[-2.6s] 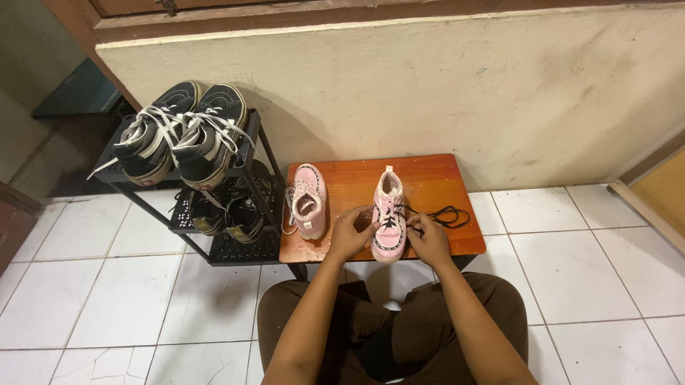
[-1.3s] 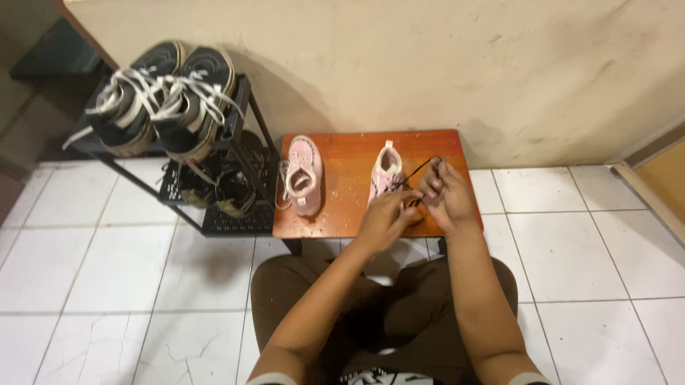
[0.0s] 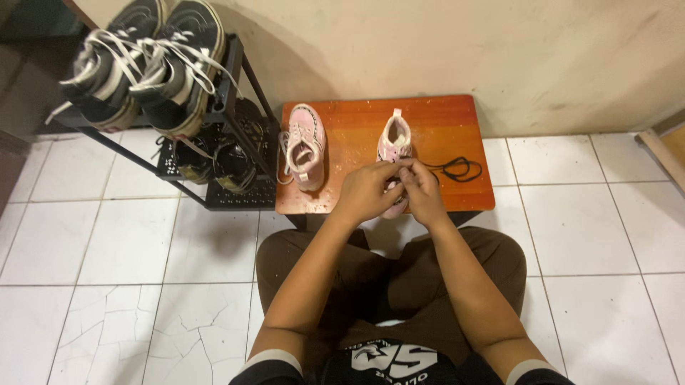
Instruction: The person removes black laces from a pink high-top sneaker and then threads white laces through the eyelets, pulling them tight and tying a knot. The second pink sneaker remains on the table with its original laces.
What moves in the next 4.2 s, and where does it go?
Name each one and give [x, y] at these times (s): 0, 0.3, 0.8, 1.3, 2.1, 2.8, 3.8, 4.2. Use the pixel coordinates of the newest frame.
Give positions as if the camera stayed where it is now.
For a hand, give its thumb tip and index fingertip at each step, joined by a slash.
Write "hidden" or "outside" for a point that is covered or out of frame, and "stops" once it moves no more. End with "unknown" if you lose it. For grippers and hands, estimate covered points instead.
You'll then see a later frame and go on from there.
pink sneaker with black lacing: [395, 155] [394, 169] [392, 158] [392, 169] stops
left hand: [406, 184]/[403, 172] [382, 164]/[379, 166] [390, 171]/[391, 165] [380, 160]/[381, 146] [385, 162]/[384, 147] [382, 162]/[381, 149] stops
right hand: [403, 172]/[396, 170] [414, 164]/[412, 171] [391, 164]/[387, 166] [397, 163]/[396, 167] [399, 142]/[401, 138] [389, 149]/[390, 146] [391, 158]/[391, 156] [393, 158]/[392, 155]

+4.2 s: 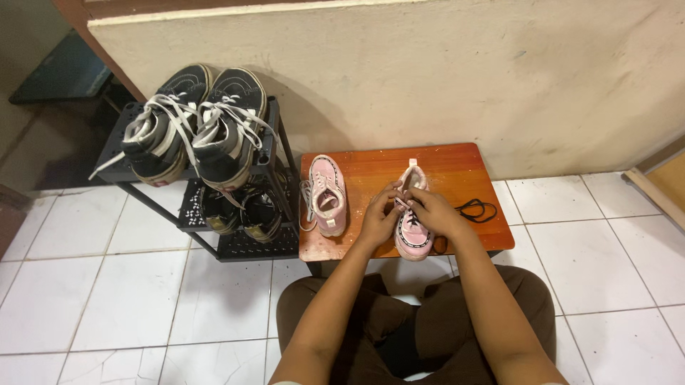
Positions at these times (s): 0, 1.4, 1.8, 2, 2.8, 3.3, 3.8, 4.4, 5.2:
black shoelace: [441, 212] [446, 210] [447, 212] [443, 209] [434, 207] [435, 205] [413, 207] [401, 199] [414, 205]
left hand: [404, 207]/[402, 197] [399, 211]/[398, 199] [401, 207]/[400, 197] [398, 206]/[398, 194] [398, 205]/[395, 184] [403, 204]/[401, 202] [327, 166]/[327, 168] [306, 173]/[310, 176] [387, 193]/[386, 192]
right hand: [409, 203]/[407, 200] [409, 208]/[400, 200] [410, 210]/[401, 200] [409, 208]/[404, 200] [411, 204]/[407, 201] [412, 201]/[422, 191] [410, 204]/[425, 183] [426, 191]/[426, 207] [419, 200]/[420, 191]

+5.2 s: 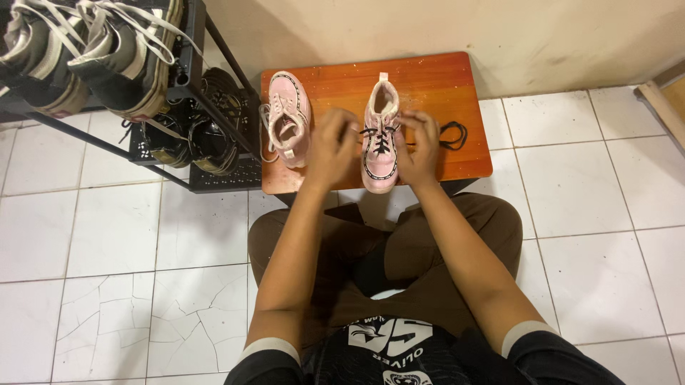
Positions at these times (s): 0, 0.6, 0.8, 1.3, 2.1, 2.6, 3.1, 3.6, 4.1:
black shoelace: [385, 137] [388, 142] [391, 141] [390, 142] [390, 140] [415, 130] [394, 133] [408, 132] [410, 129]
left hand: [353, 123]/[352, 122] [385, 134]/[384, 127] [382, 129]/[379, 125] [383, 121]/[380, 117] [388, 127]/[389, 120] [381, 147]/[348, 112] [377, 150]/[342, 112] [378, 149]/[345, 111] [378, 144]/[361, 123]
right hand: [396, 130]/[398, 120] [396, 121]/[393, 125] [398, 115]/[393, 109] [397, 129]/[396, 118] [398, 129]/[401, 125] [541, 92]/[544, 89] [429, 100]/[434, 105] [461, 87]/[467, 79] [418, 129]/[416, 130]

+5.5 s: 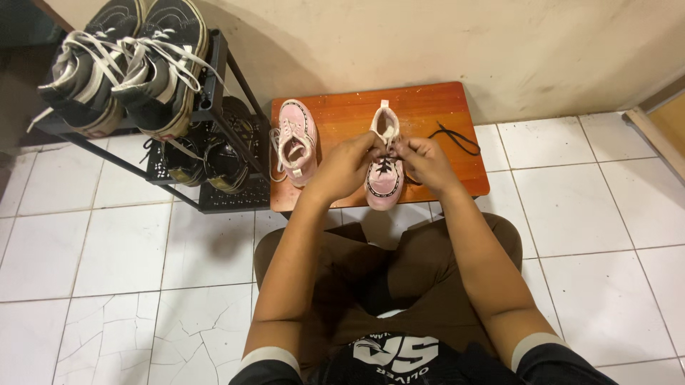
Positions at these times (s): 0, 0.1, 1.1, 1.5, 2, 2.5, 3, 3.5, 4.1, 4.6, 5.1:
black shoelace: [398, 156] [398, 155] [391, 151] [392, 152] [392, 154] [396, 152] [394, 155] [392, 153] [381, 152] [376, 152] [387, 155]
left hand: [380, 151]/[380, 149] [377, 153]/[382, 150] [369, 149]/[374, 136] [371, 143]/[373, 137] [370, 145]/[374, 136] [372, 146]/[371, 142] [371, 148]/[368, 147] [361, 138]/[354, 128] [275, 132]/[280, 135] [256, 142]/[269, 146] [354, 162]/[344, 145]
right hand: [400, 145]/[393, 155] [399, 147]/[393, 152] [393, 137]/[393, 136] [383, 145]/[381, 143] [379, 147]/[382, 146] [383, 146]/[383, 139] [384, 150]/[385, 142] [390, 156]/[406, 125] [411, 146]/[419, 158] [414, 145]/[427, 161] [401, 152]/[416, 130]

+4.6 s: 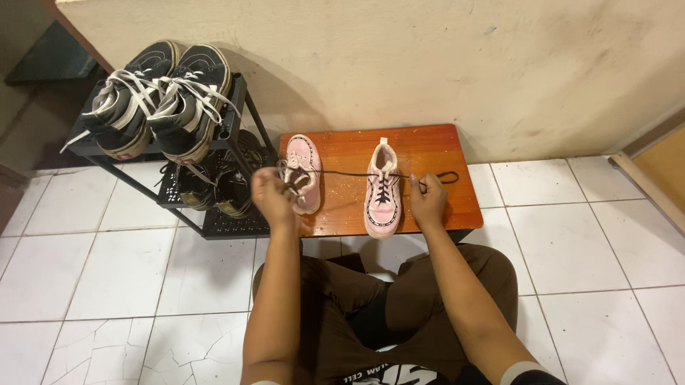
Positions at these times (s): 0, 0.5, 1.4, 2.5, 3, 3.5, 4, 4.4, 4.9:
black shoelace: [377, 181] [386, 184] [382, 180] [384, 169] stops
left hand: [267, 168]/[279, 172] [356, 190]/[347, 173] [366, 167]/[369, 173] [375, 156]/[376, 155] [386, 155]/[385, 156] [373, 166]/[382, 157] [379, 165]/[383, 157] [376, 164]/[376, 158] [378, 166]/[379, 161]
right hand: [412, 176]/[424, 191] [400, 182]/[414, 162] [397, 171]/[397, 181] [419, 147]/[427, 144] [396, 139]/[394, 139] [386, 166]/[383, 152] [387, 161]/[378, 150] [393, 157]/[393, 136] [395, 162]/[386, 153]

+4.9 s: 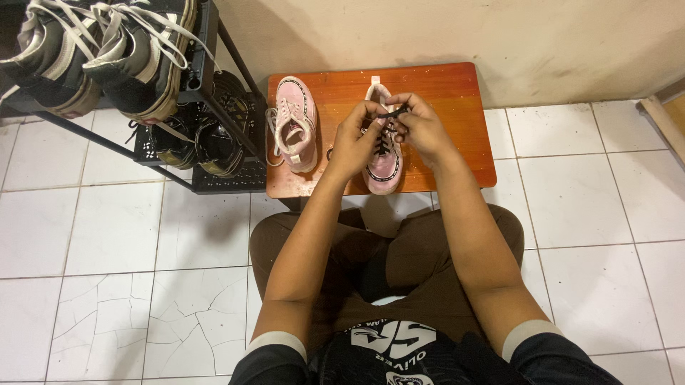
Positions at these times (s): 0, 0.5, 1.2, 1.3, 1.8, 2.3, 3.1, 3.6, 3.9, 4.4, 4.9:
left hand: [380, 121]/[382, 115] [374, 113]/[374, 110] [369, 109]/[371, 110] [369, 108]/[371, 109] [299, 98]/[304, 101] [326, 122]/[311, 120] [381, 139]/[367, 130] [379, 121]/[373, 138] [372, 121]/[362, 141] [357, 125]/[364, 132] [381, 105]/[390, 107]
right hand: [401, 115]/[391, 104] [411, 101]/[415, 93] [406, 118]/[398, 115] [407, 116]/[400, 115] [484, 78]/[479, 97] [543, 62]/[540, 76] [388, 131]/[391, 122] [390, 119]/[395, 132] [398, 115]/[405, 130] [424, 115]/[424, 125] [408, 108]/[397, 106]

